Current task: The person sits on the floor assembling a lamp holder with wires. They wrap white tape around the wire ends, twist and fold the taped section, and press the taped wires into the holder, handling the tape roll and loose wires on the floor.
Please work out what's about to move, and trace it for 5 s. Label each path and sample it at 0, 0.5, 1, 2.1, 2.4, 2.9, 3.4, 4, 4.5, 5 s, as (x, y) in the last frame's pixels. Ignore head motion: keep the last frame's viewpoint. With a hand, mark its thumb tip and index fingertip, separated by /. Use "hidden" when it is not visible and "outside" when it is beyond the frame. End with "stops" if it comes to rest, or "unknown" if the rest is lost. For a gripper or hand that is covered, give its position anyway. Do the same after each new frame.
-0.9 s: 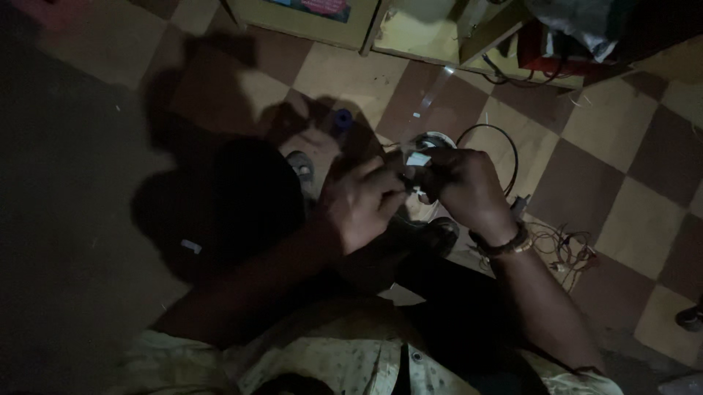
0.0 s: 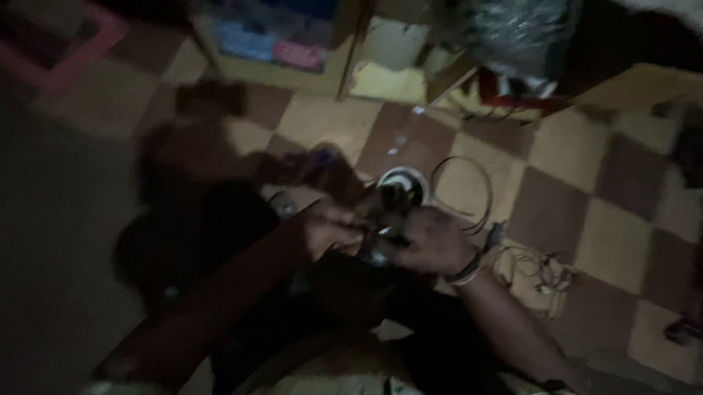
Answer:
white tape strip: (379, 250) (388, 274) (387, 196) (386, 263) (398, 272) (377, 193) (375, 240) (383, 192) (375, 239) (386, 214)
thin white wires: (376, 239) (371, 245) (377, 236) (366, 242) (366, 246) (379, 240) (369, 252) (377, 239) (370, 247) (376, 246)
left hand: (357, 235)/(362, 234) (359, 238)/(375, 212) (362, 233)/(359, 222) (362, 234)/(367, 233) (368, 236)/(375, 231) (368, 230)/(372, 213) (362, 238)/(369, 233) (372, 232)/(370, 225) (363, 233)/(367, 226) (374, 242)/(377, 235)
right hand: (383, 239)/(378, 217) (403, 263)/(404, 261) (392, 205)/(390, 193) (389, 247)/(379, 240) (406, 251)/(390, 238) (377, 196)/(373, 187) (381, 237)/(375, 202) (380, 197)/(380, 190) (383, 225)/(384, 196) (390, 210)/(390, 201)

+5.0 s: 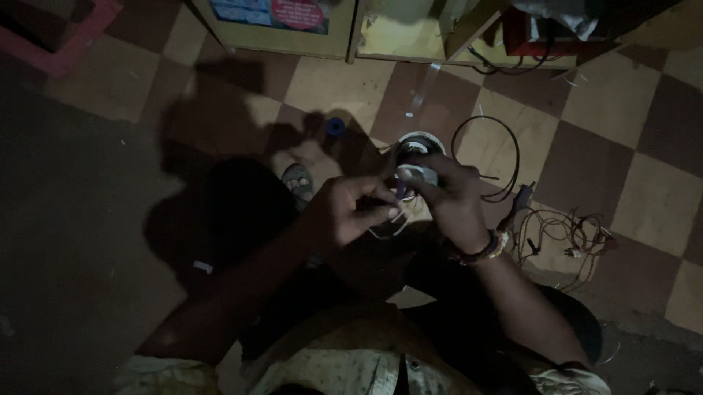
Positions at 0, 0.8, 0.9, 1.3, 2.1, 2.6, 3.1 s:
white tape strip: (403, 183) (372, 162) (379, 174) (373, 147) (395, 178) (419, 188) (399, 187)
thin white wires: (393, 217) (391, 202) (391, 200) (390, 196) (395, 195) (408, 203) (405, 211)
left hand: (392, 214)/(394, 206) (380, 191)/(380, 182) (376, 190)/(378, 181) (377, 188)/(381, 167) (386, 177)/(390, 169) (403, 191)/(411, 182) (387, 199)/(401, 181)
right hand: (407, 178)/(407, 169) (433, 180)/(435, 172) (425, 182)/(429, 173) (407, 195)/(414, 183) (401, 180)/(400, 173) (430, 200)/(429, 189) (433, 211)/(419, 196)

